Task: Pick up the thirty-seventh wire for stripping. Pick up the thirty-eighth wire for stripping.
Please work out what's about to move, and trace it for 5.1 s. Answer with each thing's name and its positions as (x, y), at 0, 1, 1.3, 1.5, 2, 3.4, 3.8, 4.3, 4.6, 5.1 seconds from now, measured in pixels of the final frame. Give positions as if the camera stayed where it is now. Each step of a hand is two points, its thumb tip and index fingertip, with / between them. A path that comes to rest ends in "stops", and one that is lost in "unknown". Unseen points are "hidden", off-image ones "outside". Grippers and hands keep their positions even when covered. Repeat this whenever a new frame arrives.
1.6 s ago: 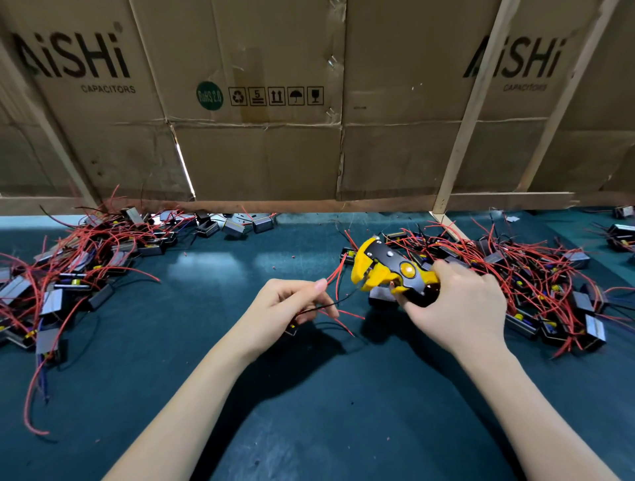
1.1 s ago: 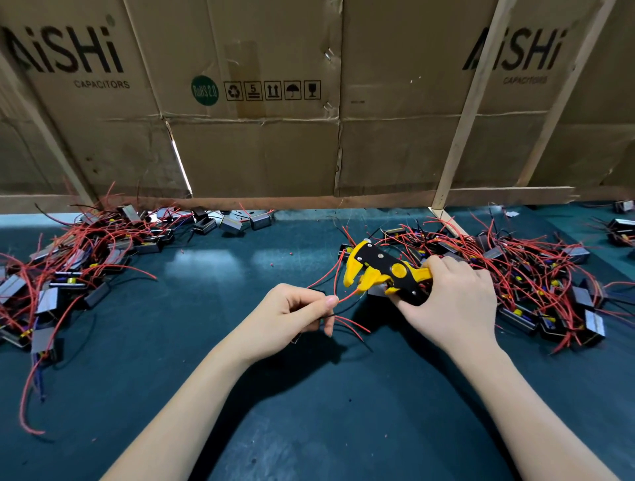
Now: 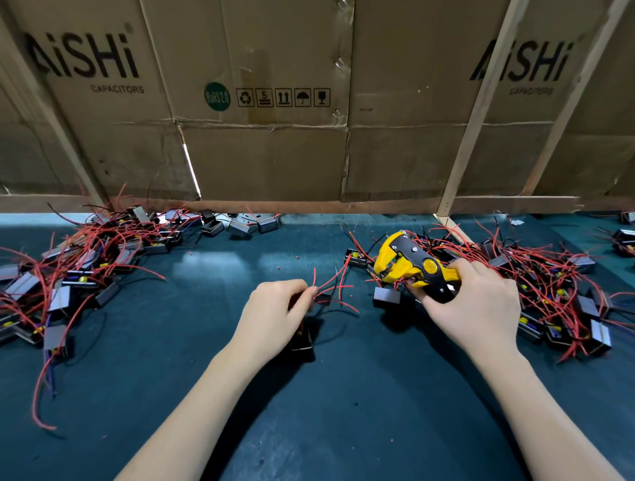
yellow and black wire stripper: (417, 265) (408, 269) (407, 271) (406, 272) (406, 274) (394, 277) (384, 278) (376, 280) (375, 283) (398, 271)
small black module with red wires: (302, 339) (359, 297) stops
small black module with red wires: hidden hidden hidden hidden hidden (314, 326) (322, 332) (322, 339) (322, 340) (316, 311)
small black module with red wires: hidden (159, 272) (206, 263) (212, 265) hidden (213, 273) stops
left hand: (313, 286)/(302, 308) (163, 282)/(138, 270) (197, 268)/(192, 257) (202, 269)/(196, 259) (222, 242)/(232, 226) (318, 301)/(327, 306) (332, 312)/(338, 318) (335, 314)/(340, 323) (334, 315)/(339, 325) (293, 291)/(296, 288)
right hand: (414, 286)/(451, 282) (406, 293)/(439, 285) (405, 294)/(436, 283) (406, 296)/(437, 286) (406, 298)/(435, 283) (396, 297)/(428, 287) (400, 300)/(431, 287) (388, 305)/(419, 290) (392, 314)/(423, 310) (394, 287)/(424, 284)

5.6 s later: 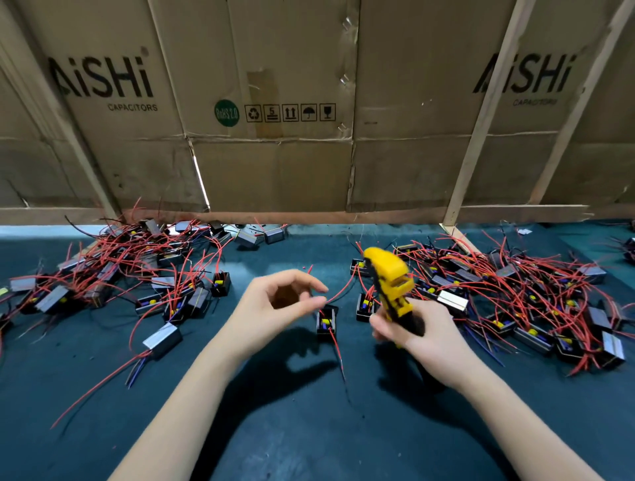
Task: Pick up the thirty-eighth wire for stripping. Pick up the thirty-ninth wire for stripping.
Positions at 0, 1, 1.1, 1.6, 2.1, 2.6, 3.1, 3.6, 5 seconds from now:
yellow and black wire stripper: (395, 291) (399, 260) (421, 247) (394, 270) (379, 280) (374, 285) (383, 279) (411, 262) (412, 255)
small black module with red wires: (325, 321) (325, 321) (330, 317) (320, 325) (317, 331) (315, 338) (312, 334) (346, 314) hidden
left hand: (326, 302)/(325, 295) (304, 337)/(338, 312) (323, 351)/(343, 337) (333, 314)/(333, 320) (329, 310)/(332, 318) (326, 312)/(326, 323) (330, 310)/(329, 319) (345, 322)/(354, 274) (213, 300)/(208, 278)
right hand: (368, 321)/(379, 332) (388, 300)/(408, 288) (405, 290)/(412, 283) (404, 306)/(438, 281) (395, 312)/(429, 289) (397, 315)/(427, 297) (403, 303)/(439, 280) (417, 294)/(456, 273) (399, 278)/(382, 288)

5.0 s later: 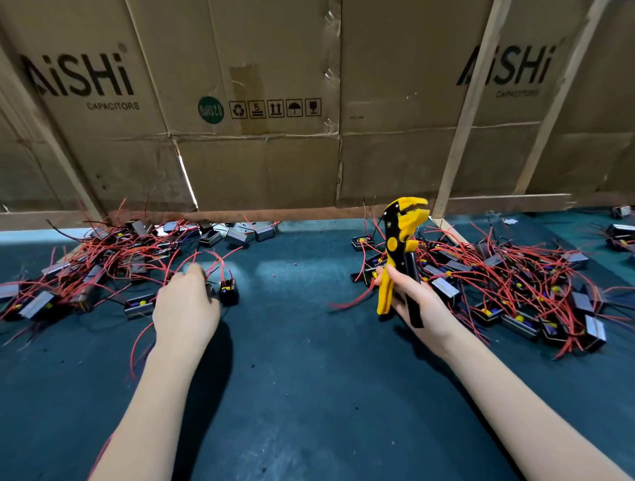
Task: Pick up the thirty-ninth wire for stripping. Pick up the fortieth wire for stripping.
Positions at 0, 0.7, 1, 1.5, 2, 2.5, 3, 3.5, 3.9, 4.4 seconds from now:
yellow and black wire stripper: (400, 248) (410, 244) (413, 245) (389, 267) (374, 285) (364, 285) (362, 287) (384, 276) (366, 286) (360, 285)
black module with red and blue wires: hidden (246, 257) (301, 324) (308, 330) (312, 335) (303, 336) (302, 335) (299, 324) (302, 329) (301, 338)
left hand: (204, 300)/(197, 278) (265, 280)/(262, 251) (325, 336)/(318, 316) (319, 316)/(320, 319) (327, 310)/(328, 320) (320, 309)/(319, 321) (321, 311)/(318, 323) (309, 309)/(317, 312) (318, 310)/(316, 315) (319, 308)/(314, 317)
right hand: (387, 271)/(371, 281) (398, 280)/(381, 282) (393, 281)/(401, 275) (402, 303)/(424, 274) (394, 315)/(414, 288) (389, 313)/(411, 290) (395, 318)/(414, 301) (405, 303)/(430, 274) (388, 309)/(411, 282) (387, 308)/(407, 280)

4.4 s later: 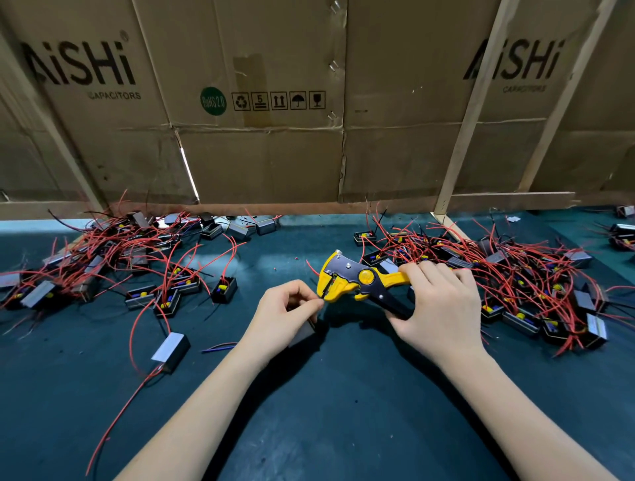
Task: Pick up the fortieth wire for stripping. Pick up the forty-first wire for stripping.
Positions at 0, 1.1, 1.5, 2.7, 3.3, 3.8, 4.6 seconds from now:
yellow and black wire stripper: (361, 280) (401, 250) (351, 286) (408, 247) (408, 245) (397, 253) (373, 270)
black module with red and blue wires: (302, 332) (373, 312) hidden hidden hidden hidden hidden
black module with long red wires: (171, 351) (190, 348) (197, 347) (307, 301) (300, 311) (288, 313) hidden
left hand: (320, 302)/(315, 311) (219, 284)/(186, 297) (214, 343)/(212, 333) (310, 301)/(312, 301) (310, 316)/(310, 304) (311, 312)/(311, 311) (326, 294)/(333, 310)
right hand: (388, 303)/(409, 276) (405, 280)/(435, 258) (362, 312)/(384, 284) (403, 279)/(431, 257) (403, 278)/(430, 255) (399, 284)/(427, 260) (386, 296)/(417, 278)

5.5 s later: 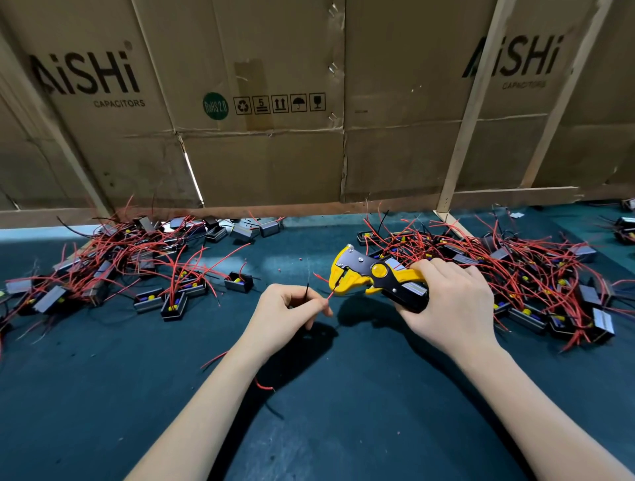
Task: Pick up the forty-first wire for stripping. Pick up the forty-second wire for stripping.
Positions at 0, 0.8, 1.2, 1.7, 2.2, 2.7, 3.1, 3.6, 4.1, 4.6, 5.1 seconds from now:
yellow and black wire stripper: (373, 274) (388, 262) (371, 283) (366, 284) (361, 284) (364, 282) (384, 266) (406, 248) (394, 256) (376, 270) (377, 269)
black module with long red wires: hidden (304, 335) (303, 338) (305, 338) (307, 338) (309, 338) (310, 338) (397, 312) (397, 312) (397, 312) hidden
small black module with red wires: (239, 283) (239, 283) (239, 283) (239, 283) (239, 283) (239, 283) (239, 283) (251, 288) (261, 293) (284, 302) (295, 300)
left hand: (325, 299)/(330, 314) (334, 309)/(341, 314) (330, 323)/(329, 317) (335, 313)/(343, 320) (333, 312)/(338, 322) (334, 310)/(338, 321) (328, 309)/(328, 325) (261, 287)/(259, 259) (274, 290)/(280, 287) (305, 308)/(305, 304) (319, 295)/(317, 302)
right hand: (400, 298)/(420, 282) (400, 286)/(429, 259) (393, 304)/(415, 275) (383, 307)/(406, 279) (380, 304)/(402, 274) (390, 311)/(410, 296) (399, 286)/(425, 262) (415, 276)/(444, 249) (406, 285)/(431, 256) (399, 295)/(415, 257) (390, 300)/(417, 272)

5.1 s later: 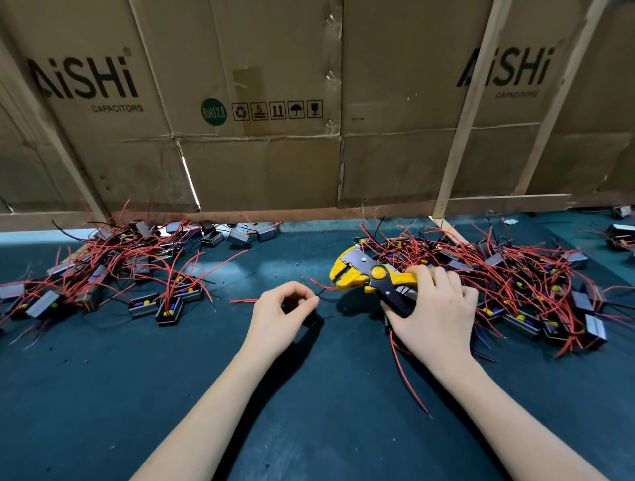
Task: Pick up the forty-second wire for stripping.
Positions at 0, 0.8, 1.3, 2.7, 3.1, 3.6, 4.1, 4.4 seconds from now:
yellow and black wire stripper: (373, 275) (364, 277) (378, 271) (364, 280) (361, 282) (364, 281) (391, 259) (408, 245)
small black module with red wires: (291, 305) (297, 304) (297, 309) (300, 311) (299, 308) (300, 311) (302, 318) (371, 322)
left hand: (315, 300)/(313, 308) (320, 299)/(317, 307) (317, 301)/(314, 299) (323, 301)/(328, 317) (321, 301)/(327, 317) (321, 305)/(328, 319) (323, 315)/(316, 311) (298, 292)/(299, 257)
right hand: (386, 306)/(412, 278) (378, 298)/(403, 283) (390, 296)/(417, 272) (382, 304)/(409, 285) (379, 305)/(405, 284) (387, 310)/(409, 296) (403, 287)/(431, 260) (408, 274)/(438, 250)

